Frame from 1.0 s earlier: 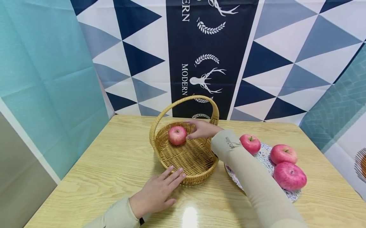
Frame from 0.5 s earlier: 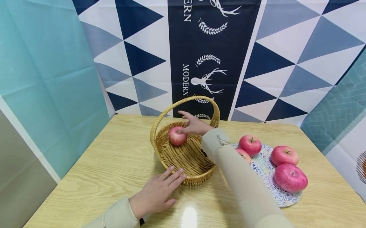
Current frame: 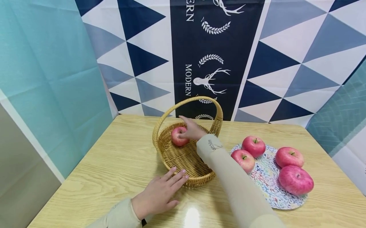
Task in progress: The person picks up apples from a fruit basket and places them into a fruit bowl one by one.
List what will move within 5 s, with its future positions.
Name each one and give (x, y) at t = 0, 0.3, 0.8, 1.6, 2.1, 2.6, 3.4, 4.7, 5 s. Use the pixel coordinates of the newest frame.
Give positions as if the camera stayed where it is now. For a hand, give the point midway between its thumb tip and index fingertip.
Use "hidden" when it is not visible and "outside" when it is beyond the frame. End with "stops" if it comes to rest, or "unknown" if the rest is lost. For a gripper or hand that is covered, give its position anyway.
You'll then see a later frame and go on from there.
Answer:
red apple: (180, 136) (180, 136) (180, 136) (176, 139) (175, 138) (177, 138) (181, 137) (191, 143) (195, 145)
right hand: (185, 125) (187, 123) (188, 129) (182, 137) (180, 137) unknown

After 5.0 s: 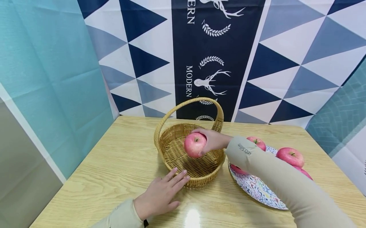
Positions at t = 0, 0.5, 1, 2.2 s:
red apple: (196, 145) (212, 149) (230, 152) (264, 179)
right hand: (201, 144) (217, 148) (237, 151) (266, 180)

